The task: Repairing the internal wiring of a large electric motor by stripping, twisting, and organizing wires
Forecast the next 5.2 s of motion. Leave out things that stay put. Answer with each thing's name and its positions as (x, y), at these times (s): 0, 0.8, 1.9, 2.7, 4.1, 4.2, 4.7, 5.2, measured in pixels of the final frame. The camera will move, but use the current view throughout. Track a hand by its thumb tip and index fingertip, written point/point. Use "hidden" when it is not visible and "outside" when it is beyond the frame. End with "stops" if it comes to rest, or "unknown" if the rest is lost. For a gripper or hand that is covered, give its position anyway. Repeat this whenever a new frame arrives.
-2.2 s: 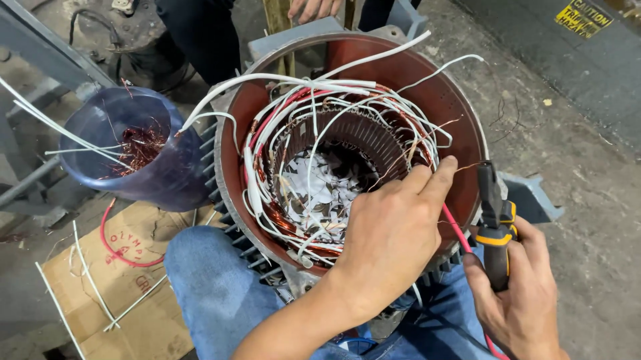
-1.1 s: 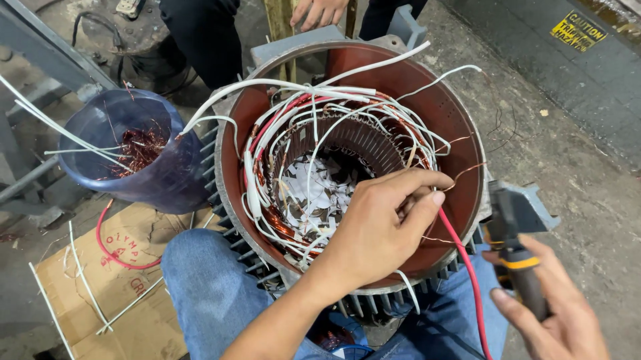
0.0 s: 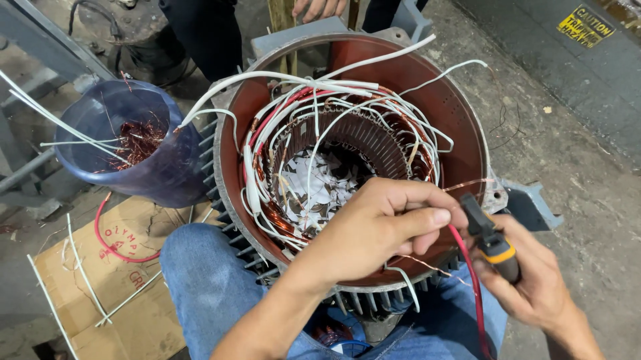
pliers with black and yellow handles: (493, 247) (487, 258) (500, 249) (502, 248) (474, 253) (475, 249) (479, 240) (482, 235)
twisted copper wire ends: (463, 186) (467, 196) (459, 197) (462, 195) (460, 179) (462, 171) (460, 176) (449, 174)
left hand: (445, 215)/(463, 224) (439, 211)/(454, 220) (446, 207)/(459, 208) (442, 205)/(452, 203) (424, 205)/(442, 190) (415, 203)/(439, 183) (429, 200)/(436, 175) (407, 186)/(425, 170)
right hand: (480, 263)/(474, 256) (481, 292)/(473, 282) (492, 284)/(482, 259) (489, 286)/(488, 284) (472, 291)/(468, 252) (472, 289)/(470, 254) (470, 276)/(469, 261) (473, 266)/(471, 247)

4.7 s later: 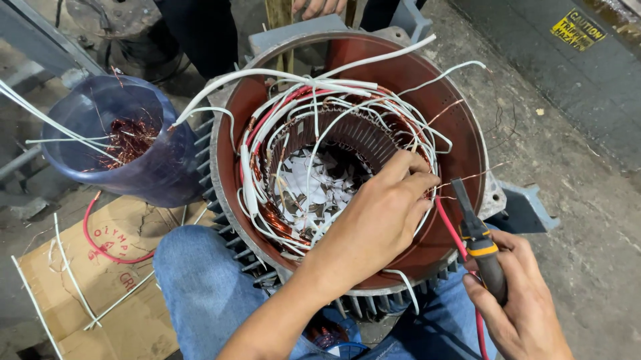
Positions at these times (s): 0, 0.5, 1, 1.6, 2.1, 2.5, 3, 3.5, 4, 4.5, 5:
pliers with black and yellow handles: (480, 243) (483, 237) (493, 225) (479, 234) (481, 243) (482, 246) (492, 256) (505, 259) (505, 276) (495, 277) (485, 275)
twisted copper wire ends: (463, 179) (451, 176) (455, 200) (461, 192) (468, 202) (466, 201) (480, 211) (461, 205) (483, 208) (480, 208) (481, 212)
left hand: (433, 203)/(439, 178) (410, 189)/(428, 173) (411, 232)/(424, 243) (409, 234)/(427, 248) (411, 239)/(431, 252) (412, 239)/(431, 255) (412, 250)/(429, 267) (416, 236)/(443, 220) (418, 246)/(442, 210) (409, 247)/(437, 201) (419, 242)/(437, 200)
right hand: (471, 279)/(469, 263) (474, 269)/(471, 250) (489, 243)/(494, 226) (478, 252)/(479, 237) (479, 260)/(474, 238) (478, 260)/(487, 256) (475, 277)/(470, 258) (494, 286)/(489, 252) (497, 313)/(496, 267) (485, 316)/(476, 287) (477, 303)/(473, 291)

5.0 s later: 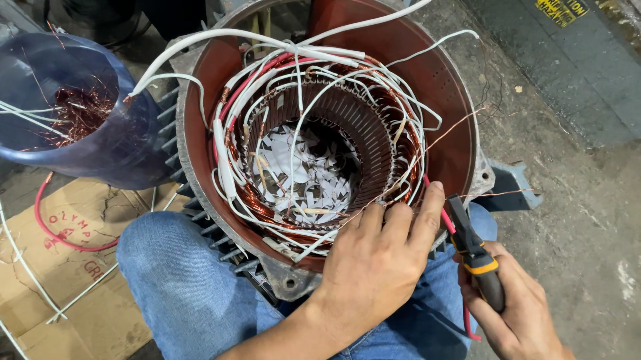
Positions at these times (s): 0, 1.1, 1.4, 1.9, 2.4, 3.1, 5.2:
pliers with black and yellow handles: (476, 258) (501, 255) (488, 217) (504, 234) (562, 197) (526, 225) (397, 357)
twisted copper wire ends: (479, 195) (459, 187) (459, 198) (463, 203) (477, 289) (484, 292) (443, 121)
left hand: (416, 228)/(437, 183) (413, 218)/(444, 187) (411, 231)/(452, 213) (413, 237)/(449, 228) (422, 296)/(464, 294) (423, 296)/(470, 298) (380, 182)/(413, 145)
right hand: (467, 286)/(463, 274) (484, 280)/(485, 243) (477, 229)/(481, 207) (495, 235)/(501, 205) (571, 220)/(564, 190) (532, 203)/(534, 200) (450, 354)/(440, 354)

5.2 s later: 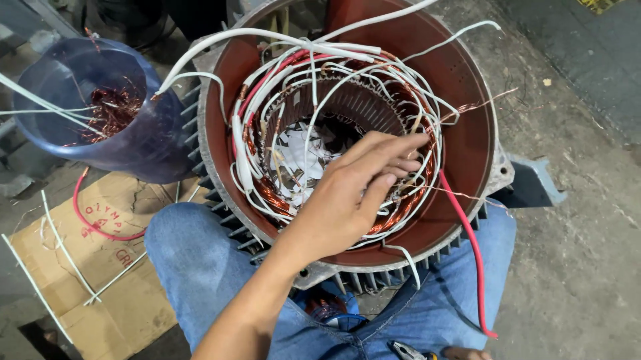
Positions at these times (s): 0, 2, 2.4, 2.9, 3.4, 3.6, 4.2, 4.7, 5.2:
pliers with black and yellow handles: (413, 353) (553, 307) (491, 222) (518, 215) (525, 222) (515, 237) (504, 254) (495, 252) (499, 239)
twisted copper wire ends: (456, 112) (504, 182) (497, 202) (511, 232) (519, 226) (487, 175) (472, 184) (468, 182) (473, 168)
left hand: (391, 174)/(425, 136) (462, 193)/(501, 175) (480, 215)/(510, 210) (485, 241)/(507, 234) (484, 228)/(501, 223) (448, 193)/(471, 176) (460, 192)/(463, 176) (457, 195)/(461, 176) (441, 184)/(458, 163)
right hand: (468, 352)/(458, 352) (557, 337)/(535, 352) (445, 239)/(454, 210) (488, 218)/(511, 209) (485, 237)/(491, 202) (489, 282)/(474, 249) (520, 320)/(488, 298) (492, 305)/(482, 288) (481, 287)/(475, 253)

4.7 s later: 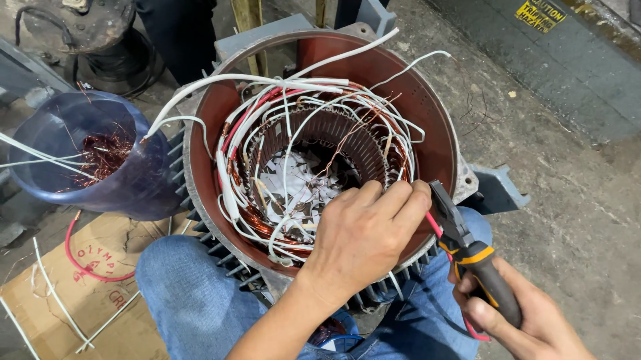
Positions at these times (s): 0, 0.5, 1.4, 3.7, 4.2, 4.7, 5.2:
pliers with black and yellow handles: (469, 252) (468, 240) (483, 241) hidden hidden (459, 208) (447, 211)
twisted copper wire ends: (432, 190) (433, 177) (434, 193) (339, 95) (414, 119) (403, 144) (400, 144)
left hand: (418, 201)/(420, 185) (403, 193)/(415, 174) (408, 198)/(426, 191) (302, 116)/(322, 115) (405, 125)/(422, 123) (384, 162)/(392, 147) (377, 172)/(385, 154)
right hand: (470, 302)/(462, 288) (456, 285)/(449, 254) (473, 287)/(463, 247) unknown

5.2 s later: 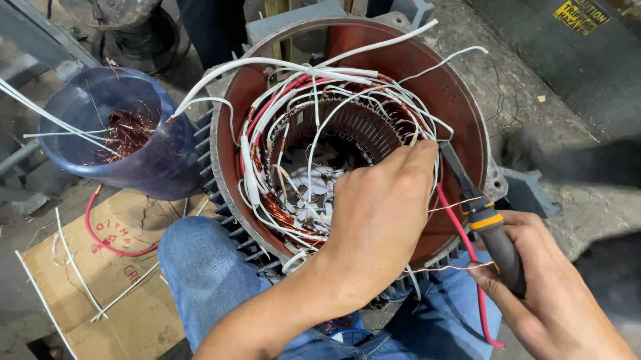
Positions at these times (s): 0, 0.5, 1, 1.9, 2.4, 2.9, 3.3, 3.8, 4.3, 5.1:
pliers with black and yellow handles: (483, 216) (495, 211) (493, 173) (513, 204) hidden hidden hidden hidden hidden hidden
twisted copper wire ends: (441, 142) (453, 143) (474, 173) (489, 205) (328, 98) (406, 135) (418, 170) (430, 183) (420, 199) (435, 218)
left hand: (417, 170)/(427, 152) (438, 150)/(442, 155) (444, 176)/(466, 185) (463, 212)/(483, 211) (314, 61)/(360, 63) (345, 186)/(363, 171) (363, 203)/(370, 185) (379, 211)/(397, 202) (399, 211)/(405, 198) (386, 231)/(417, 214)
right hand: (476, 273)/(477, 234) (479, 270)/(476, 241) (470, 184)/(496, 171) (487, 207)/(516, 202) unknown

